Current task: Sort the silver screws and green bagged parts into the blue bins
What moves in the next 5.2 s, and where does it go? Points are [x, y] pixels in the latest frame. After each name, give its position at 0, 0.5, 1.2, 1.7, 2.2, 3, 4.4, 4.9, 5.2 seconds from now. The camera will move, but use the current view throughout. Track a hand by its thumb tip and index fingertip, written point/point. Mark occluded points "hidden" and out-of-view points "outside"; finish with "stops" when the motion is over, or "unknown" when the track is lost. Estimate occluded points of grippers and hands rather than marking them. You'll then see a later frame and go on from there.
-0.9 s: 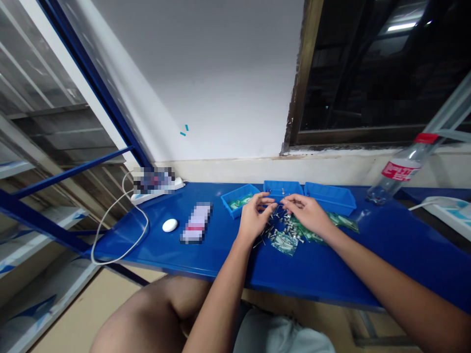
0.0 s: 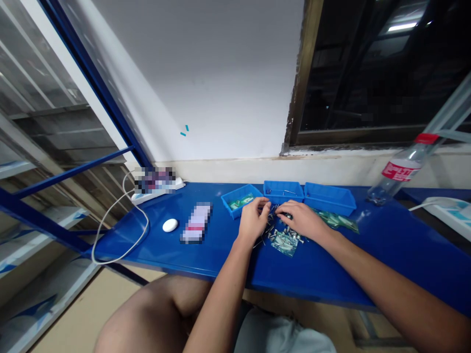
thin silver screw: hidden hidden [277, 206] [276, 207] [277, 206] [278, 209] [281, 207] [313, 196] hidden
left hand: [271, 205]/[272, 202] [271, 204]/[273, 204] [277, 209]/[282, 207] [275, 210]/[278, 208] [276, 209]/[277, 208] [275, 212]/[279, 208] [278, 210]/[273, 195] [272, 206]/[272, 198] [271, 206]/[272, 199]
right hand: [279, 216]/[274, 217] [281, 215]/[271, 213] [279, 209]/[279, 208] [279, 208]/[279, 206] [282, 212]/[277, 208] [281, 213]/[279, 209] [286, 209]/[279, 203] [314, 197]/[311, 197] [305, 197]/[305, 198]

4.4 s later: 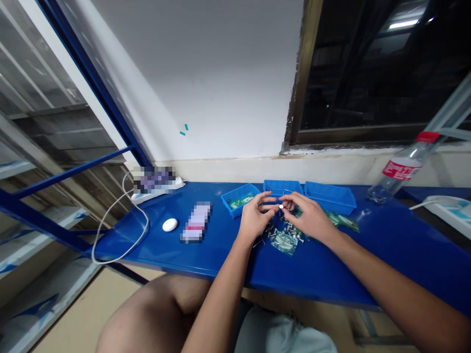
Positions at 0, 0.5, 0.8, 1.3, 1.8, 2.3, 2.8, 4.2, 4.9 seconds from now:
thin silver screw: [281, 206] [313, 194] hidden hidden hidden hidden hidden hidden hidden
left hand: [278, 209]/[273, 194] [272, 205]/[272, 197] [271, 205]/[272, 198] [271, 205]/[272, 199] [271, 207]/[274, 202] [279, 208]/[282, 205] [278, 209]/[278, 206] stops
right hand: [286, 208]/[279, 202] [314, 196]/[311, 196] [305, 196]/[304, 197] [281, 217]/[275, 217] [282, 211]/[273, 210] [283, 207]/[277, 204] stops

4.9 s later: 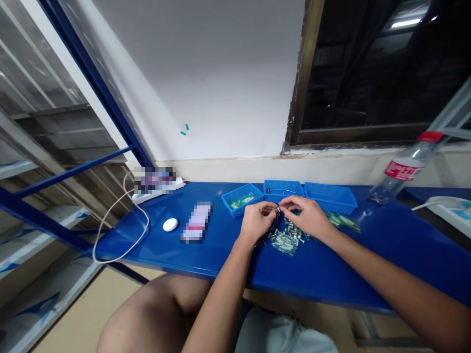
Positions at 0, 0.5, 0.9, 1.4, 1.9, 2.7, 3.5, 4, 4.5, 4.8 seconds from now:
thin silver screw: [278, 207] [277, 208] [280, 205] [278, 206] [288, 194] [293, 192] hidden hidden hidden hidden
left hand: [276, 212]/[279, 209] [275, 212]/[277, 210] [281, 210]/[282, 208] [277, 212]/[278, 205] [279, 210]/[277, 198] [273, 217]/[278, 214] [269, 215]/[277, 210] [274, 209]/[279, 205] stops
right hand: [283, 209]/[280, 207] [282, 211]/[278, 209] [284, 210]/[279, 209] [282, 210]/[280, 207] [296, 200]/[288, 197] [301, 196]/[298, 198] [281, 214]/[272, 207] [281, 210]/[277, 203] [282, 212]/[280, 204] [285, 208]/[282, 206]

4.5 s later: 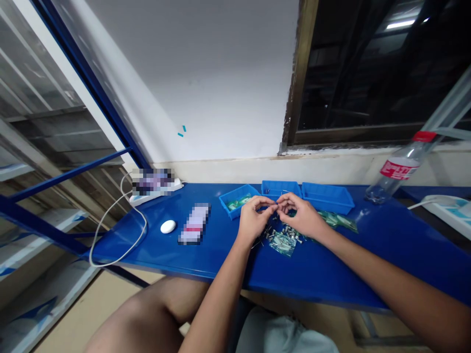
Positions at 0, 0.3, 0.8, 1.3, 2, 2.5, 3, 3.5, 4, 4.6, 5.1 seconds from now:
thin silver screw: [277, 204] [278, 205] [274, 207] [279, 209] [278, 206] [278, 205] [278, 204] [279, 203] [278, 205] [286, 192] [295, 186]
left hand: [277, 207]/[274, 204] [279, 209]/[277, 202] [274, 212]/[274, 194] [278, 214]/[280, 199] [278, 206]/[281, 208] [268, 202]/[272, 200] [269, 205]/[267, 194] [269, 203]/[269, 201] [273, 207]/[279, 204] [278, 219]/[277, 213] [272, 216]/[275, 215]
right hand: [279, 212]/[277, 204] [282, 208]/[279, 206] [278, 210]/[278, 211] [282, 212]/[282, 213] [279, 211]/[280, 212] [281, 206]/[280, 209] [281, 206]/[281, 208] [282, 204]/[282, 206] [281, 209]/[279, 209] [291, 197]/[290, 200] [301, 193]/[301, 196]

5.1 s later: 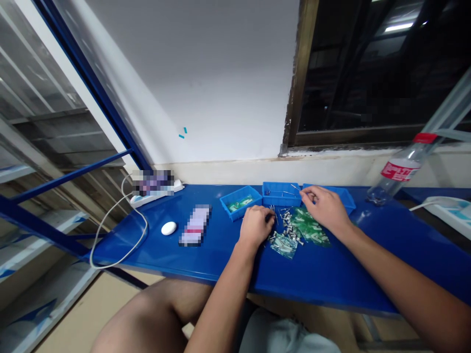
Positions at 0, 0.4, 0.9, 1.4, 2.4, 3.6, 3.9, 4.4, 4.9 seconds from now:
thin silver screw: hidden hidden [273, 208] [274, 205] [277, 206] [277, 208] [279, 207] [278, 209] [291, 194]
left hand: [273, 218]/[276, 216] [271, 211]/[276, 205] [272, 212]/[276, 207] [273, 209]/[277, 203] [278, 215]/[282, 200] [275, 214]/[280, 209] stops
right hand: [302, 195]/[302, 197] [303, 194]/[303, 196] [307, 191]/[307, 192] [295, 201]/[290, 198] [281, 210]/[279, 209] [281, 212]/[280, 209] [283, 212]/[278, 209] [281, 211]/[281, 210] [299, 199]/[293, 195]

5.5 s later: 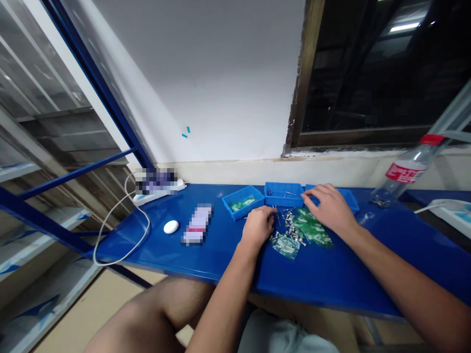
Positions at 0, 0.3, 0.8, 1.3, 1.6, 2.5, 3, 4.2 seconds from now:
thin silver screw: [277, 213] [276, 209] [281, 206] [280, 207] [281, 211] [283, 207] [289, 197] hidden
left hand: [271, 217]/[279, 213] [271, 211]/[278, 207] [282, 208]/[279, 202] [281, 213]/[279, 199] [280, 218]/[282, 196] [281, 208]/[276, 193] [276, 209]/[277, 207] [273, 210]/[277, 208]
right hand: [304, 197]/[303, 198] [288, 208]/[284, 208] [285, 214]/[282, 208] [283, 213]/[280, 211] [284, 213]/[284, 215] [284, 211]/[283, 214] [291, 202]/[293, 208] [281, 218]/[275, 217]

